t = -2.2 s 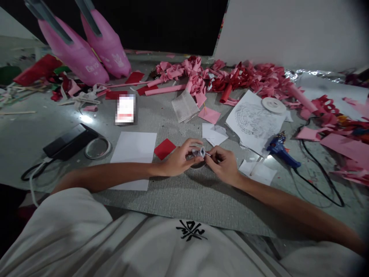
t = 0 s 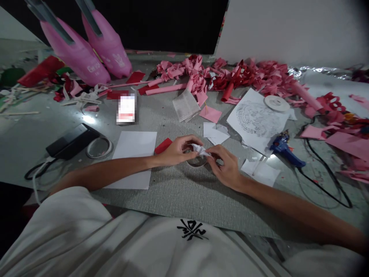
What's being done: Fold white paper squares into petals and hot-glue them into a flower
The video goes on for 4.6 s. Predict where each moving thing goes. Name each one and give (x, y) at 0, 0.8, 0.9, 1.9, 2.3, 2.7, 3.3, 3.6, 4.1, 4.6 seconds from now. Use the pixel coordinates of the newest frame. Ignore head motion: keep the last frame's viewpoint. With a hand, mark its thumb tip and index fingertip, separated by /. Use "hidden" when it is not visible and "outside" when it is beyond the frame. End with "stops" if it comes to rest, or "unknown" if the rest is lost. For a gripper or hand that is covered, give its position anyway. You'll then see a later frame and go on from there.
left hand: (201, 153)/(203, 147) (201, 153)/(202, 145) (201, 153)/(202, 146) (203, 154)/(201, 148) (202, 153)/(193, 131) (202, 152)/(194, 132) (202, 152)/(197, 132) (200, 152)/(197, 136) (199, 153)/(195, 141) (199, 156)/(196, 142)
right hand: (208, 157)/(205, 154) (205, 153)/(203, 152) (205, 153)/(203, 152) (205, 150)/(205, 152) (206, 148)/(206, 151) (208, 150)/(207, 151) (205, 151)/(207, 153) (204, 150)/(205, 153) (205, 154)/(205, 155) (206, 156)/(208, 155)

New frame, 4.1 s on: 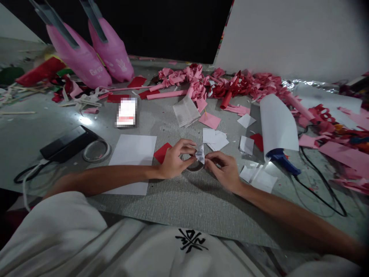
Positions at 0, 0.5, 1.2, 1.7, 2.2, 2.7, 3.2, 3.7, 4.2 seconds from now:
left hand: (199, 159)/(194, 146) (199, 162)/(196, 147) (199, 164)/(198, 151) (201, 158)/(197, 144) (201, 160)/(199, 144) (201, 157)/(193, 144) (203, 156)/(196, 143) (202, 157)/(198, 148) (198, 150)/(202, 149)

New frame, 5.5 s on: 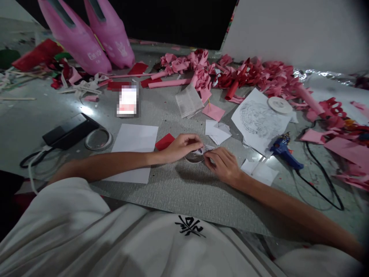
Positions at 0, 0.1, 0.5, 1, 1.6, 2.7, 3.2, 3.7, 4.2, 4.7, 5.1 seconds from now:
left hand: (204, 144)/(203, 147) (205, 149)/(203, 144) (203, 154)/(204, 143) (204, 154)/(201, 142) (205, 151)/(197, 139) (206, 150)/(205, 147) (205, 148)/(203, 144) (200, 148)/(205, 139) (199, 146)/(200, 146) (205, 151)/(201, 146) (204, 151)/(199, 144)
right hand: (206, 158)/(203, 158) (206, 158)/(203, 159) (205, 160)/(203, 160) (205, 158)/(206, 159) (205, 154)/(207, 157) (211, 146)/(211, 149) (211, 146)/(209, 145) (207, 154)/(207, 145) (208, 151)/(208, 143) (209, 151)/(209, 146) (207, 152)/(205, 149)

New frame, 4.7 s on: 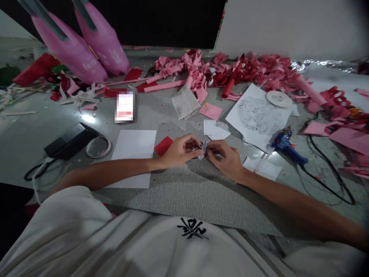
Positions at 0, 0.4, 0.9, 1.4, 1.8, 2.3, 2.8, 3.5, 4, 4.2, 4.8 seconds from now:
left hand: (203, 151)/(200, 146) (203, 151)/(197, 145) (204, 150)/(203, 140) (201, 153)/(202, 146) (199, 156)/(204, 144) (198, 152)/(201, 151) (198, 152)/(203, 152) (204, 153)/(204, 152) stops
right hand: (208, 151)/(208, 146) (207, 152)/(204, 149) (212, 151)/(209, 145) (208, 155)/(211, 148) (210, 158)/(206, 158) (210, 160)/(203, 158) (210, 160)/(204, 157) (211, 156)/(207, 152) (210, 152)/(207, 151) (208, 152)/(207, 156) (211, 152)/(213, 150)

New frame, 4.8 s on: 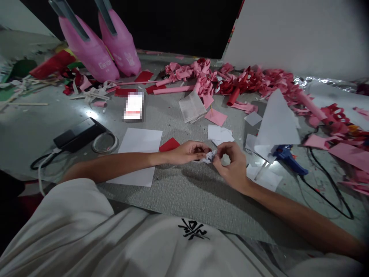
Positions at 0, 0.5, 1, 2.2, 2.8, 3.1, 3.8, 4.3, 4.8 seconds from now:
white folded paper flower: (209, 156) (208, 158) (208, 153) (205, 154) (204, 155) (205, 156) (204, 148) (209, 159) (207, 158)
left hand: (210, 156)/(210, 156) (210, 156)/(208, 157) (210, 153)/(206, 153) (201, 152)/(204, 152) (199, 152)/(204, 154) (200, 153)/(204, 153) (201, 149)/(202, 149) (210, 159)/(209, 158) (210, 158)/(208, 157)
right hand: (215, 156)/(217, 154) (213, 161)/(215, 161) (213, 158)/(212, 158) (210, 166)/(208, 156) (210, 170)/(205, 157) (209, 168)/(206, 153) (212, 160)/(208, 150) (216, 163)/(215, 157) (213, 162)/(210, 157)

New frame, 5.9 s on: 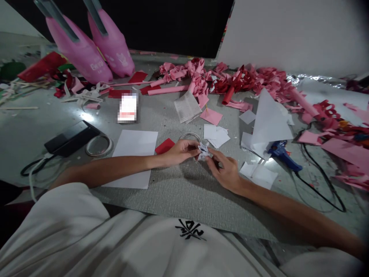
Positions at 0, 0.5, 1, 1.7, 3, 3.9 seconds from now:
left hand: (203, 152)/(202, 153) (201, 155)/(201, 155) (201, 154)/(200, 155) (199, 152)/(199, 151) (196, 151)/(198, 151) (195, 150)/(198, 150)
right hand: (207, 159)/(205, 150) (205, 165)/(201, 157) (206, 167)/(200, 159) (208, 163)/(202, 155) stops

